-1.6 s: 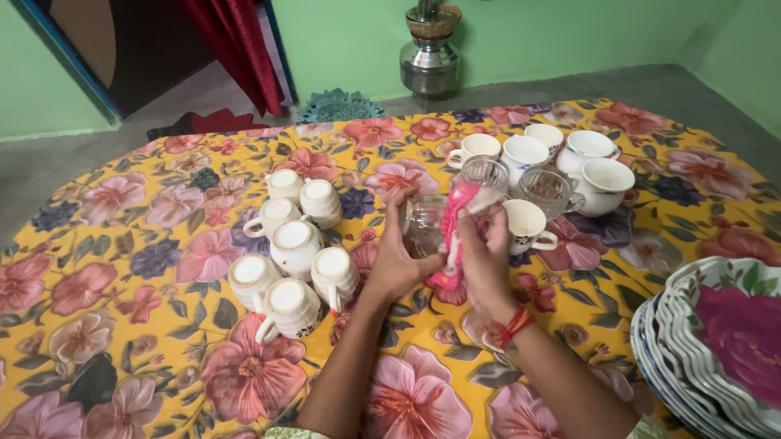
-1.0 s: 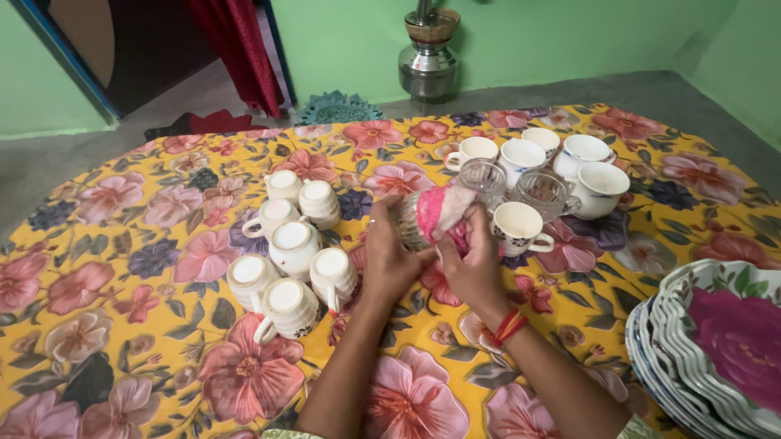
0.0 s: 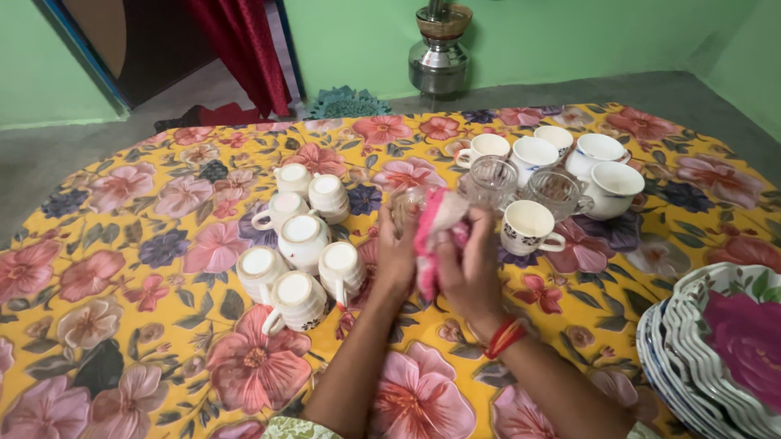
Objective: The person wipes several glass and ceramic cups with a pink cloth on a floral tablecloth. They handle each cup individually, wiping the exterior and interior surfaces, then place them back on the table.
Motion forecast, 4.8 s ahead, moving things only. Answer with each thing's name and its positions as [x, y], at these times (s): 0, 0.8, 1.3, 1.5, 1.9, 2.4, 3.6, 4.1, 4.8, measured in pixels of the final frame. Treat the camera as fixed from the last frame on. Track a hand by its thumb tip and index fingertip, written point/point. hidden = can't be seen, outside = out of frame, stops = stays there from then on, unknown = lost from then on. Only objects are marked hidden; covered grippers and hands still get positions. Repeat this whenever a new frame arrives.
pink and white cloth: [439, 226] [445, 211] [499, 187] [481, 192] [487, 187] [507, 178] [449, 204] [419, 232] [425, 234]
clear ribbed glass mug: [409, 210] [412, 208] [451, 222] [441, 228] [461, 226] [486, 214] [514, 203] stops
white teacup with red and black flowers: [328, 198] [328, 198] [328, 198] [328, 198] [328, 198] [328, 198] [328, 198] [331, 198] [386, 185]
left hand: [412, 206]/[407, 191] [415, 206]/[420, 200] [474, 249]/[442, 207] [471, 243]/[446, 199] [478, 232]/[473, 202] [512, 232]/[495, 179] [478, 232]/[462, 191] [372, 194]/[337, 168] [404, 200]/[380, 174]
right hand: [445, 233]/[461, 210] [440, 224]/[461, 199] [499, 202]/[510, 189] [461, 218]/[488, 187] [462, 220]/[473, 180] [480, 209]/[499, 172] [445, 230]/[449, 214] [421, 239]/[421, 223] [429, 245]/[423, 222]

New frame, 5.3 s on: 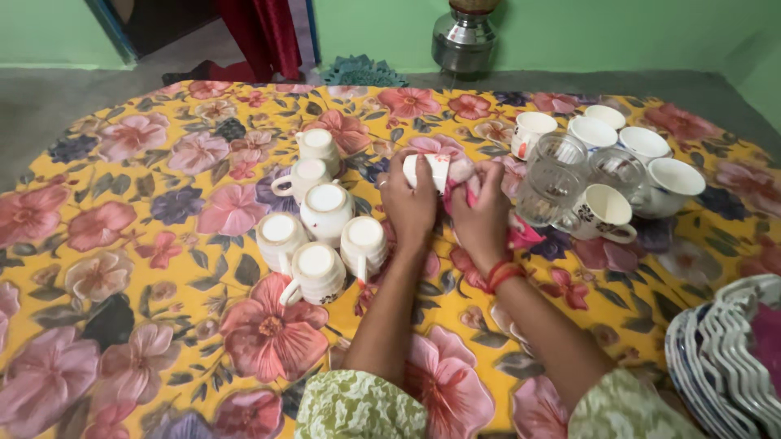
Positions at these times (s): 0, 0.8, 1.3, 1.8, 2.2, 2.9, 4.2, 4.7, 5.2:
pink and white cloth: [465, 183] [461, 186] [464, 189] [465, 190] [464, 186] [466, 183] [439, 216] [453, 235] [445, 215]
left hand: [423, 159]/[410, 150] [421, 157]/[417, 159] [422, 162]/[418, 161] [424, 160]/[419, 163] [421, 160]/[417, 163] [408, 157]/[412, 166] [417, 153]/[431, 165] [427, 161]/[425, 154] [417, 156]/[432, 168]
right hand: [460, 183]/[478, 169] [455, 193]/[462, 166] [458, 194]/[468, 169] [459, 194]/[468, 174] [458, 189]/[475, 174] [455, 189]/[474, 183] [435, 225]/[430, 184] [438, 209]/[432, 179] [441, 218]/[434, 181]

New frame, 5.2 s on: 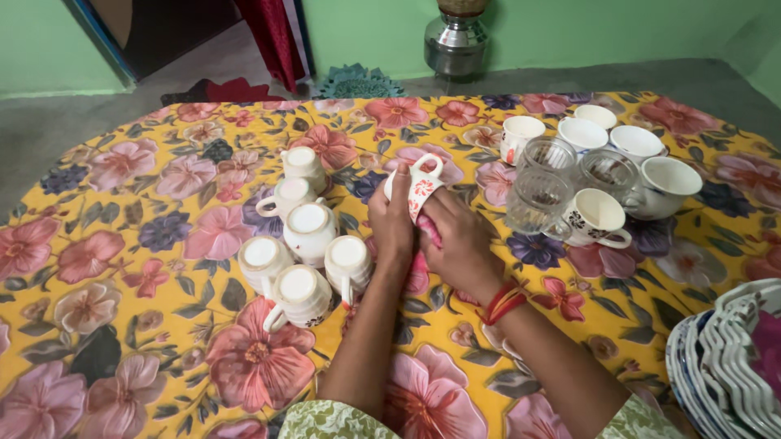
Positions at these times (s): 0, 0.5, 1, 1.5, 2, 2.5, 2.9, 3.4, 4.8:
pink and white cloth: [428, 229] [442, 254] [430, 229] [449, 248] [434, 230] [439, 244] [440, 233] [446, 246] [446, 220]
white teacup with red and black flowers: [415, 188] [415, 188] [418, 187] [425, 188] [423, 188] [423, 186] [429, 187] [430, 187] [433, 181]
left hand: [400, 170]/[416, 181] [401, 171]/[412, 178] [408, 170]/[417, 178] [416, 171]/[419, 176] [393, 174]/[419, 187] [389, 173]/[420, 192] [398, 172]/[419, 183] [398, 174]/[419, 177] [423, 175]/[428, 192]
right hand: [425, 233]/[415, 195] [425, 224]/[419, 189] [433, 223]/[424, 204] [441, 210]/[431, 193] [438, 222]/[427, 203] [427, 211]/[423, 196] [436, 219]/[432, 201] [441, 207]/[435, 196] [442, 212]/[441, 199]

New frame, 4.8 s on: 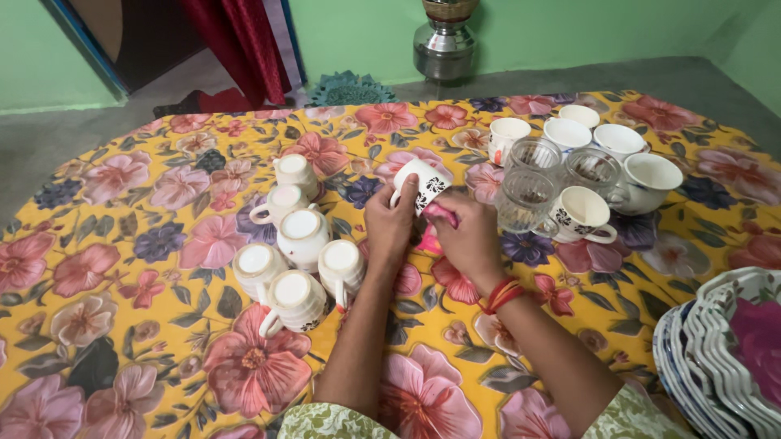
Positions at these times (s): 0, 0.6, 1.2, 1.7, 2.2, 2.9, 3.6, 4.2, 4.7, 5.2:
pink and white cloth: [436, 222] [446, 243] [437, 223] [445, 250] [440, 251] [434, 254] [427, 227] [434, 223] [440, 239] [427, 226]
left hand: [412, 179]/[418, 196] [415, 179]/[417, 175] [422, 183]/[419, 183] [416, 186]/[416, 178] [413, 180]/[417, 179] [405, 181]/[410, 178] [391, 179]/[413, 191] [397, 178]/[417, 199] [395, 178]/[415, 192] [382, 178]/[407, 201]

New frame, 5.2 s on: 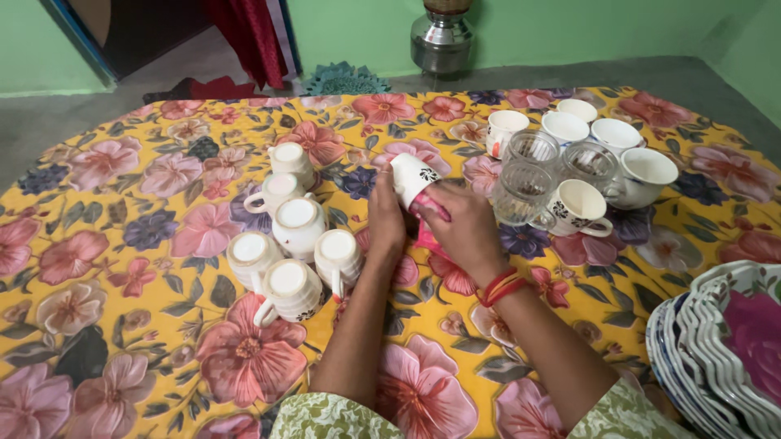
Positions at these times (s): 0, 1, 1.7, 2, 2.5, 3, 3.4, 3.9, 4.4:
pink and white cloth: [427, 216] [429, 216] [444, 234] [438, 218] [427, 220] [436, 241] [430, 223] [437, 226] [439, 225]
white teacup with red and black flowers: [414, 178] [412, 178] [425, 177] [432, 169] [418, 172] [425, 173] [419, 172] stops
left hand: [382, 167]/[407, 191] [385, 174]/[403, 190] [407, 174]/[410, 162] [423, 172]/[418, 167] [414, 171]/[422, 174] [428, 175]/[425, 172] [430, 173]/[427, 168] [428, 176]/[423, 173] [426, 178]/[421, 173]
right hand: [417, 207]/[423, 187] [424, 207]/[432, 195] [449, 189]/[443, 188] [438, 201]/[437, 185] [427, 210]/[424, 193] [435, 197]/[430, 178] [442, 211]/[431, 193] [435, 203]/[434, 182] [434, 190]/[428, 179]

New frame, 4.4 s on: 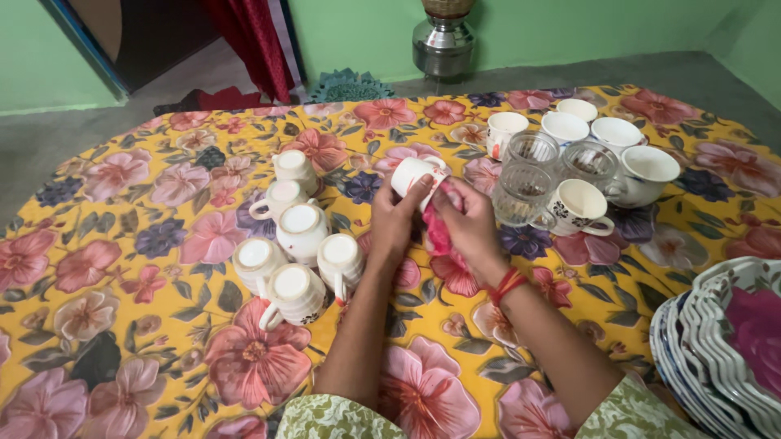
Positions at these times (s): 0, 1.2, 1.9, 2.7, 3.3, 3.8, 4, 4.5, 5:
pink and white cloth: [439, 227] [447, 182] [405, 171] [444, 192] [418, 176] [446, 190] [431, 182] [440, 191] [448, 180]
white teacup with red and black flowers: [419, 180] [424, 204] [404, 202] [427, 201] [422, 200] [435, 204] [422, 204] [431, 205] [438, 198]
left hand: [425, 181]/[421, 176] [412, 178]/[413, 181] [393, 189]/[413, 179] [399, 181]/[420, 206] [398, 174]/[425, 200] [404, 177]/[428, 202] [392, 182]/[426, 197] [407, 177]/[430, 203] [421, 170]/[431, 198]
right hand: [433, 192]/[428, 182] [461, 178]/[463, 160] [404, 208]/[408, 185] [460, 189]/[450, 183] [425, 196]/[432, 156] [472, 174]/[449, 183] [444, 182]/[449, 162] [461, 179]/[451, 178] [465, 179]/[462, 171]

